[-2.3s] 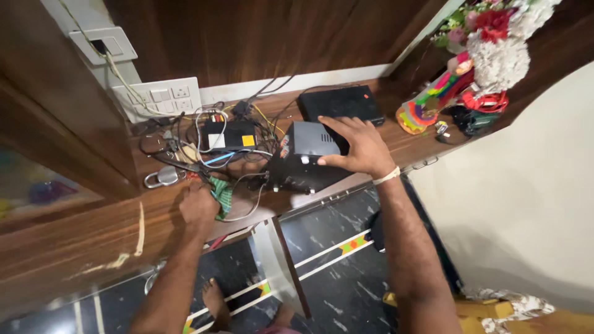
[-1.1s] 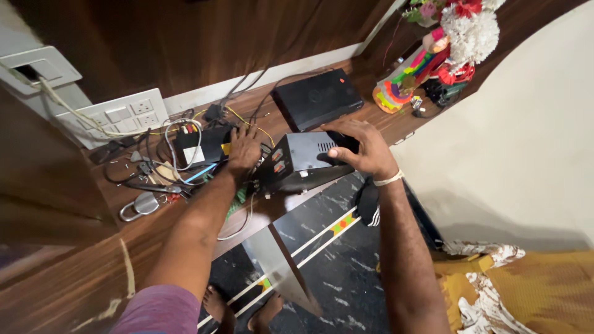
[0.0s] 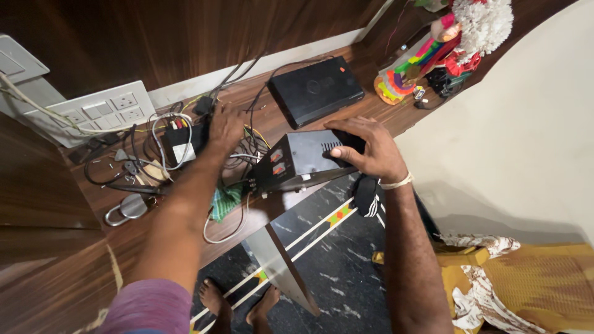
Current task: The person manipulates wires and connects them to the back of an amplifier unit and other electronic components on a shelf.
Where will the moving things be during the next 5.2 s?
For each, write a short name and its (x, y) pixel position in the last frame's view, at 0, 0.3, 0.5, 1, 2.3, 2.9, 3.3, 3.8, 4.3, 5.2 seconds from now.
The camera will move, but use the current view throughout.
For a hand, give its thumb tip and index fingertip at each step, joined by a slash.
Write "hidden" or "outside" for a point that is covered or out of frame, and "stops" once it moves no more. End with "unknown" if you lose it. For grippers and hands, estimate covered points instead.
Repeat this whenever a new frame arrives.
black amplifier unit: (303, 161) (305, 165) (306, 172) (306, 185) (335, 166) (364, 157) (377, 147) (366, 124) (350, 126) (341, 126)
yellow and green twisted wire: (254, 132) (237, 119) (219, 139) (217, 166) (277, 142) (293, 146) (314, 147) (349, 113) (375, 95) (403, 90)
left hand: (241, 118)/(241, 114) (226, 110)/(232, 105) (210, 114)/(218, 107) (235, 145)/(235, 136) (274, 132)/(277, 136) (260, 135)/(263, 141) (271, 136)/(273, 140) (265, 121)/(277, 124) (283, 109)/(291, 117) (306, 112)/(305, 119)
right hand: (329, 155)/(330, 126) (331, 154)/(332, 126) (331, 157)/(331, 130) (331, 164)/(331, 136) (346, 173)/(340, 111) (383, 150)/(382, 96) (404, 134)/(396, 86) (407, 112)/(389, 73) (391, 115)/(374, 88) (383, 118)/(364, 92)

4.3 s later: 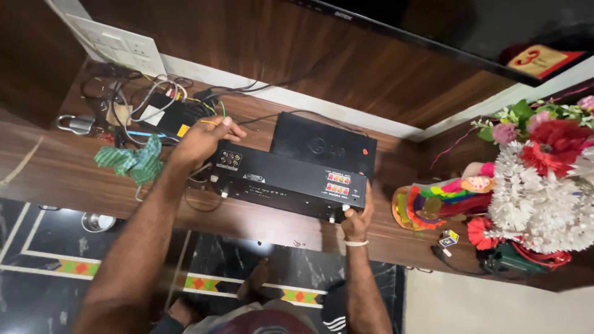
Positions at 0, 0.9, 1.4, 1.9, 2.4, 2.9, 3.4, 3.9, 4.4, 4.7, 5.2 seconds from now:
yellow and green twisted wire: (210, 109) (220, 118) (249, 117) (267, 128) (271, 136) (269, 136) (262, 133) (263, 132) (269, 125) (269, 120) (262, 129)
left hand: (230, 118)/(241, 135) (243, 133)/(246, 143) (294, 135)/(290, 139) (312, 154)/(312, 154) (310, 162)/(310, 162) (310, 155)/(310, 155) (310, 157)/(308, 156) (299, 150)/(310, 143) (304, 150)/(312, 132) (303, 150)/(310, 129) (304, 151)/(309, 139)
right hand: (348, 210)/(361, 176) (348, 211)/(356, 176) (345, 210)/(353, 177) (343, 209)/(352, 176) (358, 199)/(369, 169) (331, 164)/(329, 147) (319, 151)/(318, 147) (326, 149)/(326, 144) (345, 147)/(345, 141) (352, 141)/(353, 137) (336, 143)/(335, 136)

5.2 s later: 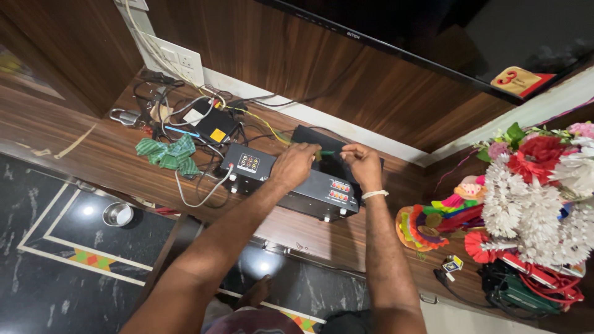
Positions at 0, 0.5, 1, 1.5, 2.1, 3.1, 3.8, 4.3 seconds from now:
black amplifier unit: (299, 189) (291, 178) (281, 170) (283, 174) (280, 177) (280, 177) (282, 180) (281, 184)
yellow and green twisted wire: (277, 135) (262, 121) (256, 109) (255, 109) (221, 89) (143, 51) (130, 30) outside
left hand: (313, 158)/(319, 148) (306, 138)/(309, 129) (191, 84)/(193, 81) (191, 82)/(192, 79) (163, 48)/(163, 51) (154, 78)/(151, 82) (149, 78)/(147, 80) (122, 27)/(121, 23)
right hand: (342, 154)/(342, 149) (313, 180)/(316, 164) (302, 182)/(310, 156) (298, 180)/(310, 158) (297, 181)/(309, 160) stops

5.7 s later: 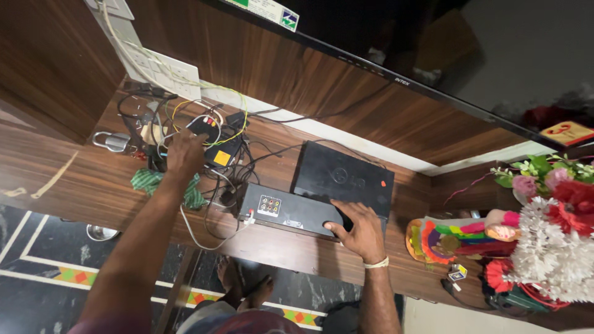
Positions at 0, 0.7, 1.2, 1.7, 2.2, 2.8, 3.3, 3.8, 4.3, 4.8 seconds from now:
black amplifier unit: (300, 213) (303, 215) (331, 239) stops
yellow and green twisted wire: (227, 93) (262, 75) (288, 125) (328, 153) (346, 162) (339, 164) (338, 168) (340, 168) (343, 169) (346, 177)
left hand: (201, 146)/(206, 137) (233, 113)/(231, 106) (290, 138)/(290, 129) (328, 155)/(322, 148) (348, 159)/(339, 149) (359, 222)/(358, 212) (356, 219)/(357, 219) (354, 214)/(353, 214) (356, 216)/(358, 211) (356, 222)/(357, 207)
right hand: (323, 227)/(334, 202) (326, 228)/(336, 204) (351, 218)/(372, 182) (376, 218)/(368, 210) (380, 225)/(376, 217) (379, 206)/(377, 202) (379, 209)/(379, 205) (379, 210)/(381, 206) (383, 211)/(384, 208) (383, 214)/(384, 211)

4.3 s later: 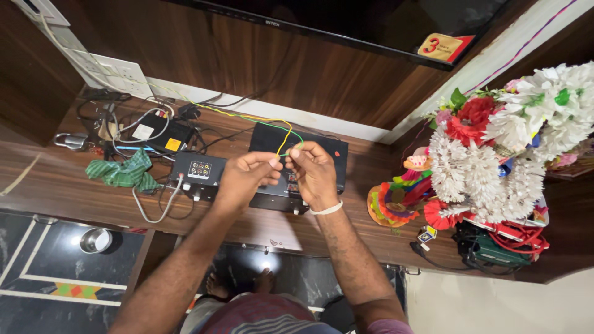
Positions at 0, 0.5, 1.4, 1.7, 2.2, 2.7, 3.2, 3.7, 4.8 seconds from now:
yellow and green twisted wire: (249, 118) (248, 122) (231, 126) (226, 135) (224, 134) (228, 132) (224, 133) (224, 130) (232, 139)
left hand: (273, 162)/(277, 158) (266, 163)/(267, 150) (257, 158)/(259, 152) (254, 158)/(257, 155) (252, 163)/(256, 158) (251, 168)/(256, 158) (252, 168)/(255, 160) (247, 168)/(251, 158) (255, 164)/(256, 166)
right hand: (296, 151)/(296, 149) (293, 153)/(294, 150) (279, 153)/(282, 150) (271, 155)/(274, 151) (273, 156)/(275, 153) (275, 158)/(277, 155) (271, 158)/(274, 155) (270, 158)/(275, 156) (278, 165)/(282, 162)

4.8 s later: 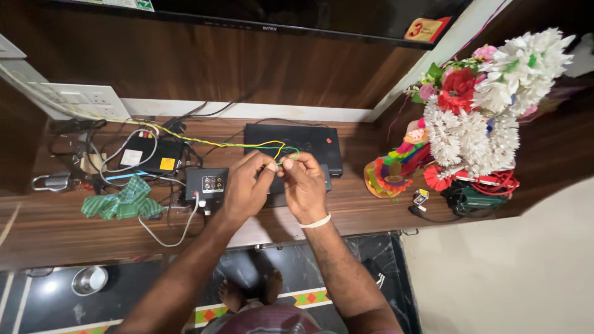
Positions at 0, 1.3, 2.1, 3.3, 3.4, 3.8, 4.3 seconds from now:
yellow and green twisted wire: (241, 145) (234, 155) (234, 145) (256, 131) stops
left hand: (271, 165)/(271, 167) (268, 181)/(267, 168) (267, 175)/(263, 171) (293, 160)/(294, 158) (292, 160)/(294, 159) (291, 160)/(293, 160) (303, 193)/(293, 171)
right hand: (289, 161)/(292, 158) (279, 159)/(274, 162) (272, 156)/(270, 155) (299, 148)/(298, 147) (299, 148)/(298, 148) (298, 150)/(297, 151) (303, 156)/(302, 155)

